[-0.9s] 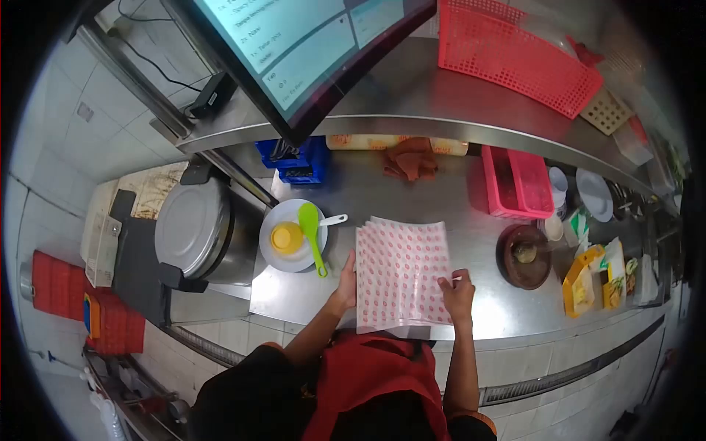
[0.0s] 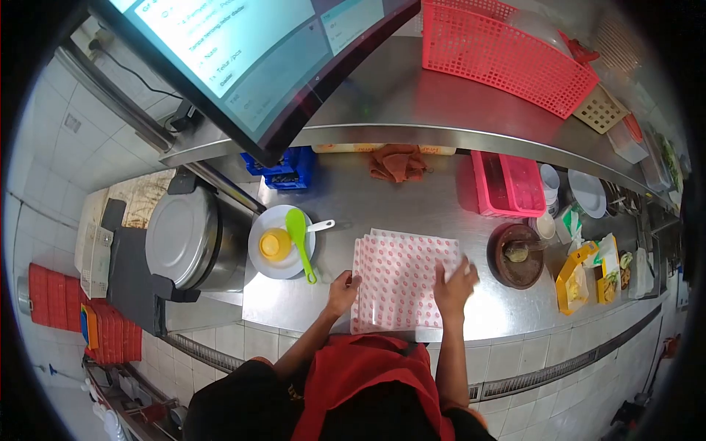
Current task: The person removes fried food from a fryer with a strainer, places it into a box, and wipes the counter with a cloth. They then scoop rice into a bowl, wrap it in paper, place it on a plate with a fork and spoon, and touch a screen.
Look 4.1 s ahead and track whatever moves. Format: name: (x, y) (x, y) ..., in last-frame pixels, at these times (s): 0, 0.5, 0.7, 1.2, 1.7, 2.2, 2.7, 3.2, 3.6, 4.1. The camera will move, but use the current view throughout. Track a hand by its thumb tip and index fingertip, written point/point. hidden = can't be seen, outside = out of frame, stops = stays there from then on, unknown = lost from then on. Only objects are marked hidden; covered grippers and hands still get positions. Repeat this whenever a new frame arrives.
stack of patterned wrapping papers: (402, 283) (397, 284) (398, 286) (368, 280) (366, 273) (392, 291) (388, 290) (377, 289) (374, 281) (318, 221)
patterned wrapping paper sheet: hidden hidden hidden (434, 295) (452, 305) (469, 293) stops
patterned wrapping paper sheet: hidden hidden hidden hidden hidden hidden hidden hidden (413, 287) (376, 268)
left hand: (358, 278)/(359, 278) (363, 282)/(365, 276) (362, 282)/(364, 276) (369, 276)/(366, 260) (404, 254)/(405, 234) (394, 257)/(390, 260) (384, 252)/(387, 253) (366, 263)/(343, 250) (375, 266)/(370, 260) (289, 203)/(280, 196)
right hand: (439, 269)/(464, 260) (450, 294)/(459, 286) (455, 301)/(457, 295) (468, 311)/(470, 309) (487, 325)/(487, 327) (436, 280)/(448, 266) (412, 246)/(414, 244) (408, 249)/(408, 244) (423, 250)/(428, 243) (395, 234)/(404, 235)

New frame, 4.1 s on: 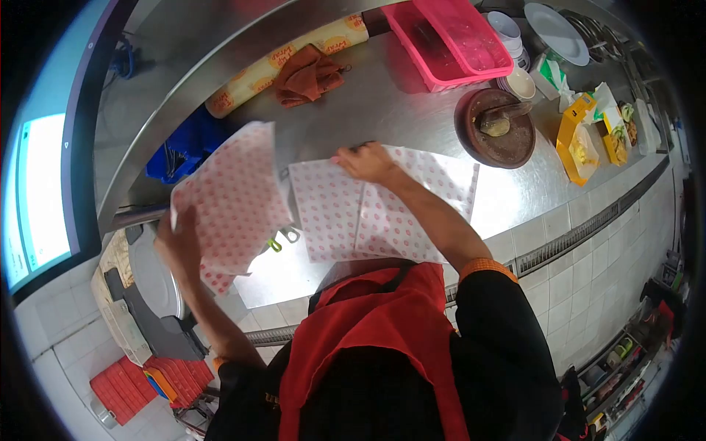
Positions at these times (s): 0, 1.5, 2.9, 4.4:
patterned wrapping paper sheet: (421, 206) (421, 206) (388, 181) (378, 141)
patterned wrapping paper sheet: (328, 209) (206, 343) (316, 211) hidden

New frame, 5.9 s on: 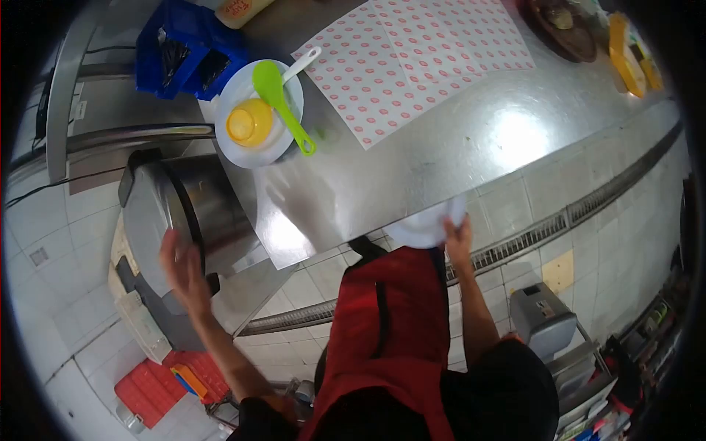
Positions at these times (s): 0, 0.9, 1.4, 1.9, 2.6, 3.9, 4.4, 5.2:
white plate: (425, 220) (300, 223) stops
rice cooker lid: (157, 229) (127, 227) (97, 174) (95, 183) (81, 182) stops
green rice paddle: (278, 99) (278, 99) (231, 93) (204, 159) (167, 243) (168, 218) (120, 264) (114, 266)
small yellow bowl: (249, 122) (249, 122) (233, 132) (209, 173) (158, 226) (176, 240) (137, 272) (139, 273)
portion of white rice: hidden hidden hidden hidden hidden (205, 222) (190, 234) (166, 252)
left hand: (192, 250)/(172, 234) (97, 320)/(86, 294) unknown
right hand: (446, 220)/(452, 211) (290, 159)/(299, 133) (235, 136)/(256, 102) (188, 193)/(222, 164) (165, 265)/(173, 243) (164, 241)/(178, 221) (137, 279)/(124, 268) (120, 272)/(123, 264)

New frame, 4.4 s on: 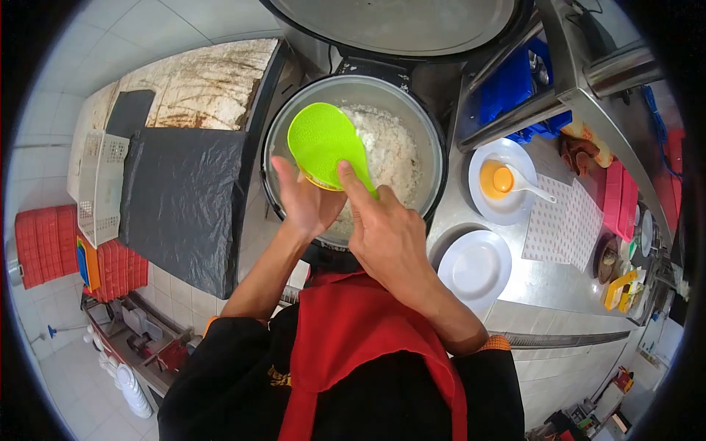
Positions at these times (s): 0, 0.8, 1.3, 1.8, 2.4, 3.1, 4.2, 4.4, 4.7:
green rice paddle: (333, 152) (305, 139) (447, 195) (505, 291) (496, 251) (511, 274) (348, 148) (352, 132) (326, 139)
small yellow bowl: (320, 180) (301, 176) (363, 179) (497, 282) (427, 229) (383, 142) (341, 148) (326, 151) (318, 153)
portion of white rice: (349, 178) (316, 171) (333, 162) (416, 222) (474, 269) stops
left hand: (275, 151)/(337, 129) (312, 190)/(318, 149) (306, 202)/(363, 161) (447, 295)/(460, 211) (391, 224)/(407, 208) (375, 157)/(381, 129) (288, 136)/(349, 128) (280, 155)/(346, 122) (287, 156)/(339, 135)
right hand: (362, 209)/(349, 171) (346, 172)/(336, 157) (409, 225)/(395, 210) (480, 289)/(489, 293) (453, 258)/(439, 268) (484, 277)/(472, 261) (371, 214)/(364, 171) (357, 201)/(353, 158) (341, 191)/(334, 163)

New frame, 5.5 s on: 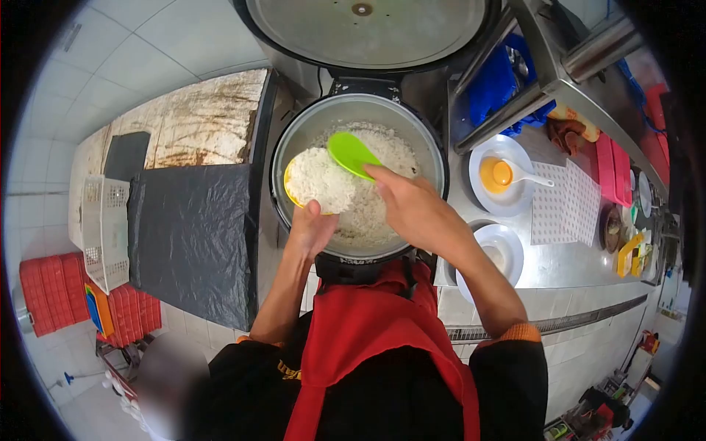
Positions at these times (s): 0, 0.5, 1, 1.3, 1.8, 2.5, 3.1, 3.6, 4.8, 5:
green rice paddle: (354, 154) (387, 169) (385, 163) (363, 187) (439, 182) (577, 199) (590, 200) (576, 240) (529, 232) (530, 235)
small yellow bowl: (317, 182) (303, 171) (297, 175) (298, 179) (383, 195) (588, 206) (590, 214) (557, 246) (397, 189) (394, 203)
portion of white rice: (320, 179) (303, 165) (298, 172) (302, 178) (405, 198) hidden hidden (587, 210) stops
left hand: (315, 205)/(331, 165) (257, 184)/(308, 152) (245, 196)/(301, 153) (245, 206)/(299, 154) (327, 228)/(364, 171) (557, 263)/(562, 245) (536, 248)/(540, 225) (553, 241)/(550, 234) (391, 206)/(387, 184) (383, 218)/(388, 199)
right hand: (388, 192)/(373, 172) (403, 217)/(392, 181) (404, 212)/(406, 186) (399, 221)/(396, 203) (429, 225)/(404, 219) (579, 218)/(587, 211) (585, 224)/(593, 214) (556, 260)/(554, 251) (510, 247)/(503, 234) (509, 251)/(501, 238)

